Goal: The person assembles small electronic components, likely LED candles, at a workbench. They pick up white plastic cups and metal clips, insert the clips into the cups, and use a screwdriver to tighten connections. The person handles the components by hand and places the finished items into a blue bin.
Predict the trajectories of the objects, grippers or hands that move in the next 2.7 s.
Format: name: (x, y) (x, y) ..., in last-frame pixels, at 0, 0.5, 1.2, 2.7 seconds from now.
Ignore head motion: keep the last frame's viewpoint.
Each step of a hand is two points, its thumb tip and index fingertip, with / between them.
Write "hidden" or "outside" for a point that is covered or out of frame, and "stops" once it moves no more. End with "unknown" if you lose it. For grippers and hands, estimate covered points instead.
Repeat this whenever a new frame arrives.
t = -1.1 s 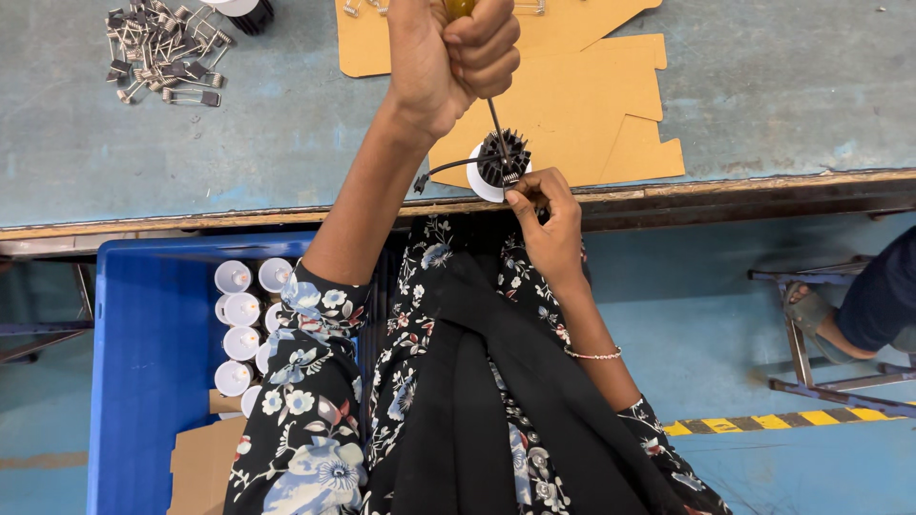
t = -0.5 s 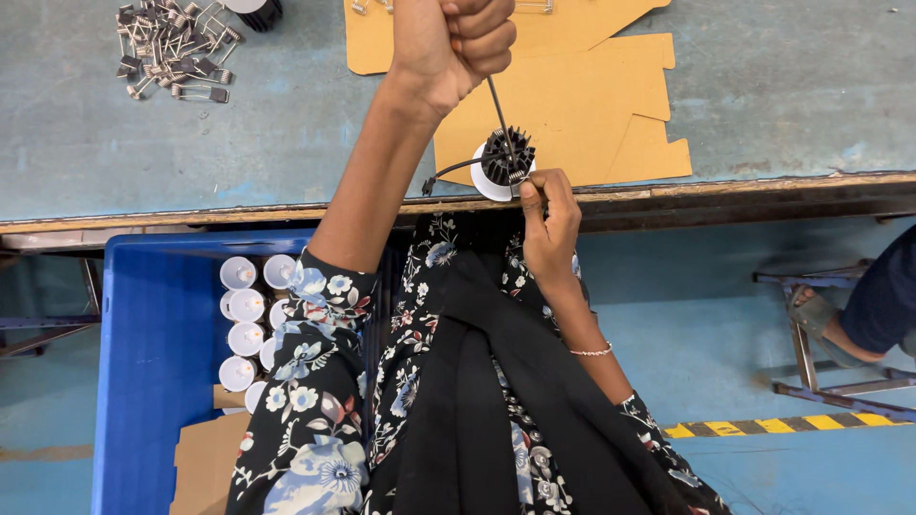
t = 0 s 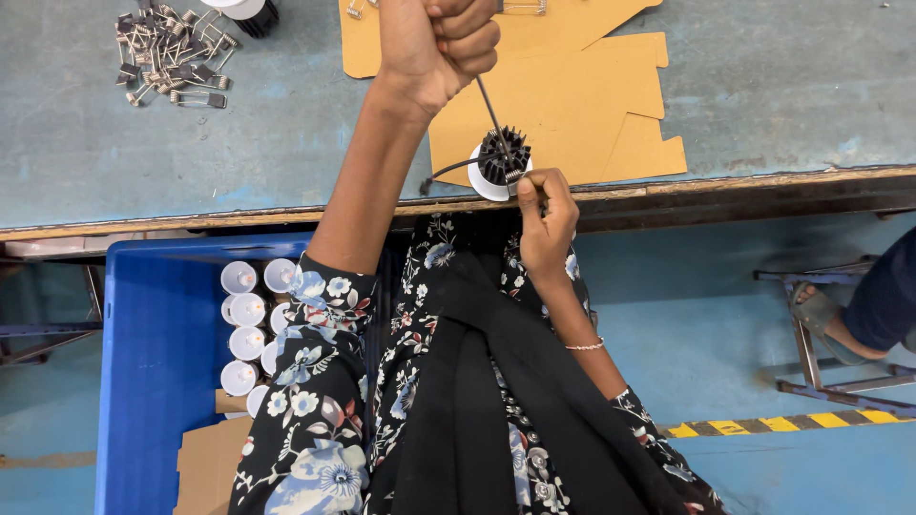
yellow-handled screwdriver: (471, 60) (444, 61) (422, 73) (450, 46)
left hand: outside/(419, 16) outside/(403, 52) outside/(383, 68) outside/(406, 23)
right hand: (522, 177)/(525, 189) (473, 169)/(522, 135) (535, 156)/(517, 114) (525, 171)/(523, 176)

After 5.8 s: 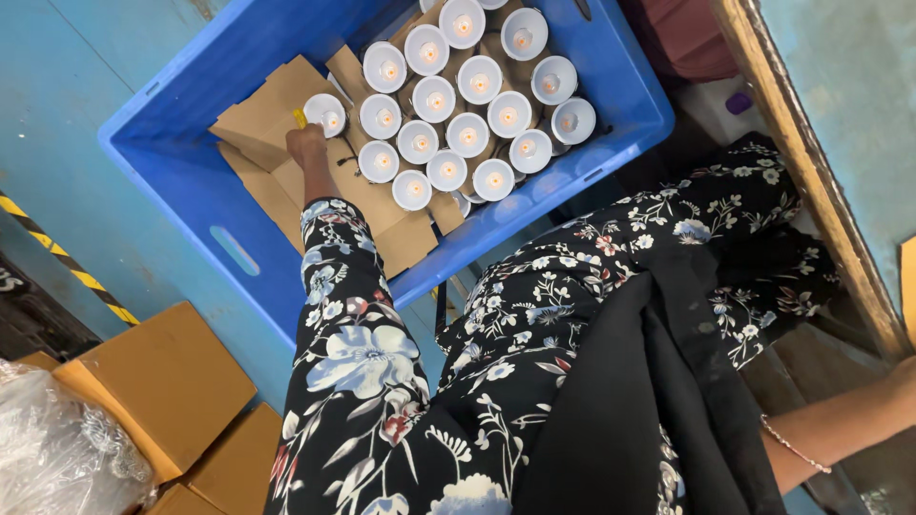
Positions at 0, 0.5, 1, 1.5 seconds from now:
yellow-handled screwdriver: (302, 124) (317, 127) (346, 117) (760, 270)
white LED lamp cup with black heatsink and wire: (325, 114) (337, 120) (366, 137) (435, 178)
left hand: (318, 118)/(314, 132) (334, 125)/(322, 137) (365, 122)/(356, 134) (809, 303)/(854, 257)

